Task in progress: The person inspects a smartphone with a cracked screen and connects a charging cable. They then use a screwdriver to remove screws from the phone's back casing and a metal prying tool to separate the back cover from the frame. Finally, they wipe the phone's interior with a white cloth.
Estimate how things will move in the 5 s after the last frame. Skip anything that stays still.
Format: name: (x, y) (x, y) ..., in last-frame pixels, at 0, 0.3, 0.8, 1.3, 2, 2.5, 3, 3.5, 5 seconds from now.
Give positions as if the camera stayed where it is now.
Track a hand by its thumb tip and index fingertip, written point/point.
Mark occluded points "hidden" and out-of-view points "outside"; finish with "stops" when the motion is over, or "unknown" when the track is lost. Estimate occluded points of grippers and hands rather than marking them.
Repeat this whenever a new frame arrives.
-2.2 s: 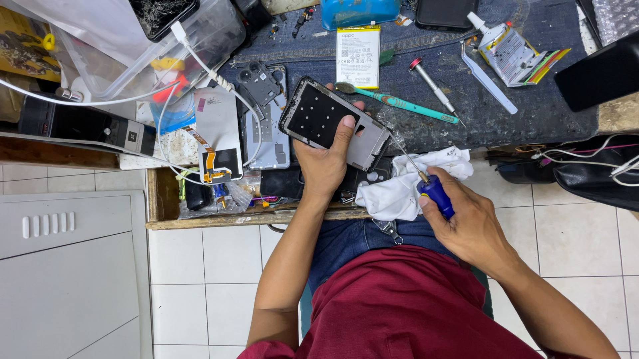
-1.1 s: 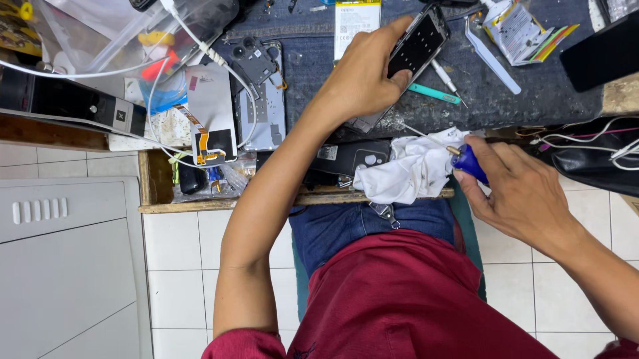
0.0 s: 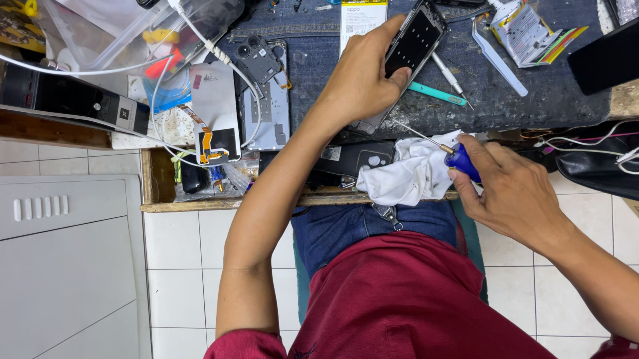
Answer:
phone frame with black dotted pad: (405, 60) (404, 60) (403, 59) (402, 61) (402, 62) (381, 76) (380, 80) (394, 86) (339, 104)
blue rotary tool with metal rod: (466, 164) (463, 166) (458, 171) (457, 174) (453, 180) (443, 203) (442, 196) (446, 196) (436, 203)
left hand: (405, 72)/(409, 14) (404, 70)/(406, 14) (405, 70)/(405, 16) (405, 70)/(406, 15) (404, 70)/(405, 16) (389, 80)/(372, 46) (388, 93)/(382, 55) (399, 103)/(392, 71) (296, 141)/(357, 78)
right hand: (453, 174)/(464, 135) (450, 178)/(462, 139) (448, 184)/(457, 143) (447, 187)/(453, 146) (444, 193)/(449, 153) (427, 208)/(434, 179) (424, 200)/(433, 171) (429, 200)/(442, 171) (420, 208)/(426, 182)

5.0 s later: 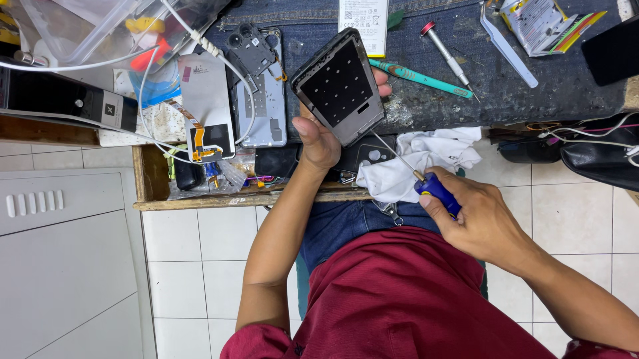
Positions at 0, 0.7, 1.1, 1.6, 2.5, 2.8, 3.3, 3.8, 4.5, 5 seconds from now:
phone frame with black dotted pad: (340, 90) (345, 104) (347, 105) (348, 107) (326, 81) (323, 80) stops
blue rotary tool with metal rod: (440, 194) (440, 195) (428, 206) (424, 208) (410, 214) (404, 212) (392, 208) (392, 212) (369, 195) (351, 183)
left hand: (295, 130)/(359, 62) (308, 154)/(352, 70) (313, 159)/(353, 71) (316, 164)/(356, 76) (263, 80)/(343, 57) (263, 81)/(340, 57) (259, 80)/(335, 56) stops
right hand: (424, 200)/(430, 172) (425, 199)/(430, 171) (412, 212)/(418, 181) (409, 215)/(415, 184) (401, 219)/(398, 194) (395, 217)/(392, 194) (383, 213)/(384, 187) (383, 215)/(384, 188) (361, 199)/(362, 172) (343, 186)/(345, 160)

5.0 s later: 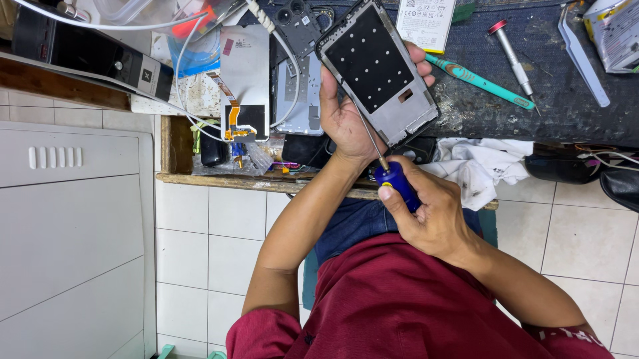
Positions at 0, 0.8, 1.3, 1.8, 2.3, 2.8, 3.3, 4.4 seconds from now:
phone frame with black dotted pad: (377, 75) (377, 72) (379, 74) (382, 106) (393, 191) (402, 204) (402, 200) (343, 187)
blue rotary tool with metal rod: (398, 186) (394, 182) (406, 195) (571, 150) (579, 73) (577, 80) (590, 87) (590, 87)
left hand: (318, 70)/(400, 51) (320, 73)/(399, 48) (320, 69)/(402, 49) (324, 84)/(407, 75) (353, 153)/(424, 168) (362, 162)/(432, 178) (362, 161)/(431, 173) (292, 161)/(364, 156)
right hand: (383, 188)/(388, 161) (379, 183)/(384, 154) (393, 195)/(398, 162) (533, 151)/(574, 117) (550, 103)/(599, 61) (550, 114)/(595, 79) (492, 143)/(513, 123) (582, 111)/(587, 114)

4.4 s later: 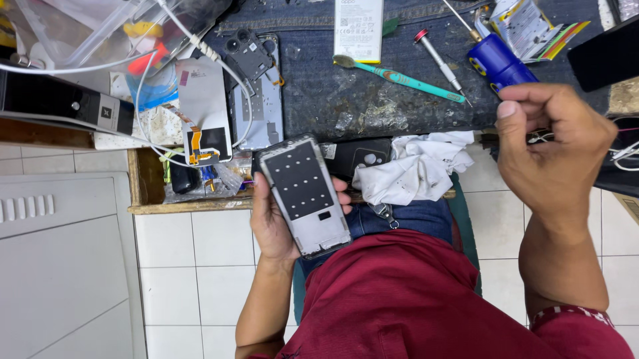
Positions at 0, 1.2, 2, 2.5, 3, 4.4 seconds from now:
phone frame with black dotted pad: (305, 196) (233, 224) (307, 211) (338, 203) (342, 194) (355, 186)
blue rotary tool with metal rod: (504, 68) (504, 68) (493, 61) (490, 41) (486, 66) (486, 66)
white cloth: (414, 170) (455, 140) (408, 164) stops
light blue tweezers: (481, 26) (481, 26) (481, 26) (505, 23) (530, 20) (521, 40)
flattened glue tube: (527, 29) (527, 29) (527, 29) (572, 6) hidden hidden
left hand: (251, 178)/(321, 164) (174, 225)/(234, 187) (258, 190)/(327, 183) (294, 178)/(360, 176) (300, 167)/(363, 170) (314, 157)/(376, 160)
right hand: (502, 97)/(508, 99) (514, 148)/(515, 139) (491, 58)/(507, 42) (460, 61)/(499, 30) (495, 44)/(518, 16) (536, 38)/(523, 34)

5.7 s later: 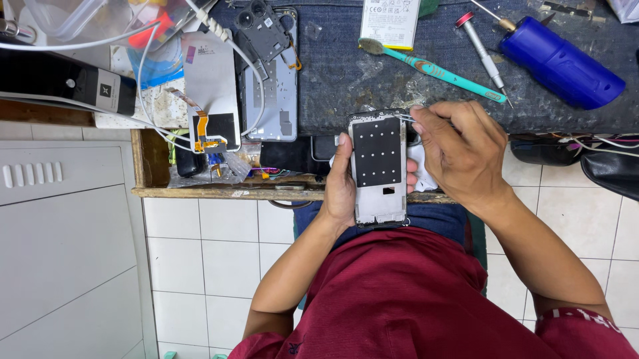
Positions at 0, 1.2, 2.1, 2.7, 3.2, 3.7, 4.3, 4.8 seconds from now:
light blue tweezers: (407, 117) (422, 148) (418, 139) (422, 125) (438, 147) (420, 126) (452, 123) (455, 123)
left hand: (339, 136)/(403, 140) (346, 144)/(390, 136) (347, 143)/(391, 134) (342, 143)/(407, 142) stops
right hand: (417, 125)/(416, 111) (415, 140)/(419, 130) (415, 135)/(417, 130) (418, 130)/(423, 125) (419, 130)/(421, 125) (418, 128)/(422, 123) (427, 119)/(426, 112) (429, 117)/(430, 110)

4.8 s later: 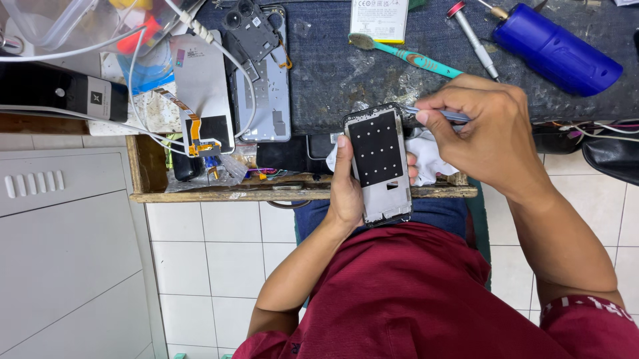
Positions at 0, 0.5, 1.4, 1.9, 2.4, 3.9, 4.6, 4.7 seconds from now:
phone frame with black dotted pad: (378, 165) (379, 166) (380, 168) (374, 163) (389, 146) (382, 134) (375, 133) (373, 133)
light blue tweezers: (447, 116) (443, 114) (434, 111) (466, 133) (454, 134) hidden hidden hidden
left hand: (335, 139)/(401, 140) (336, 137)/(403, 140) (338, 149)/(400, 142) (329, 148)/(398, 140) (384, 147)/(376, 137) (379, 132)/(372, 125) stops
right hand: (421, 111)/(422, 104) (420, 112)/(422, 110) (408, 107)/(408, 104) (424, 137)/(447, 118) (455, 140)/(449, 127) (423, 110)/(415, 107) (370, 100)/(363, 96) (365, 100)/(356, 96)

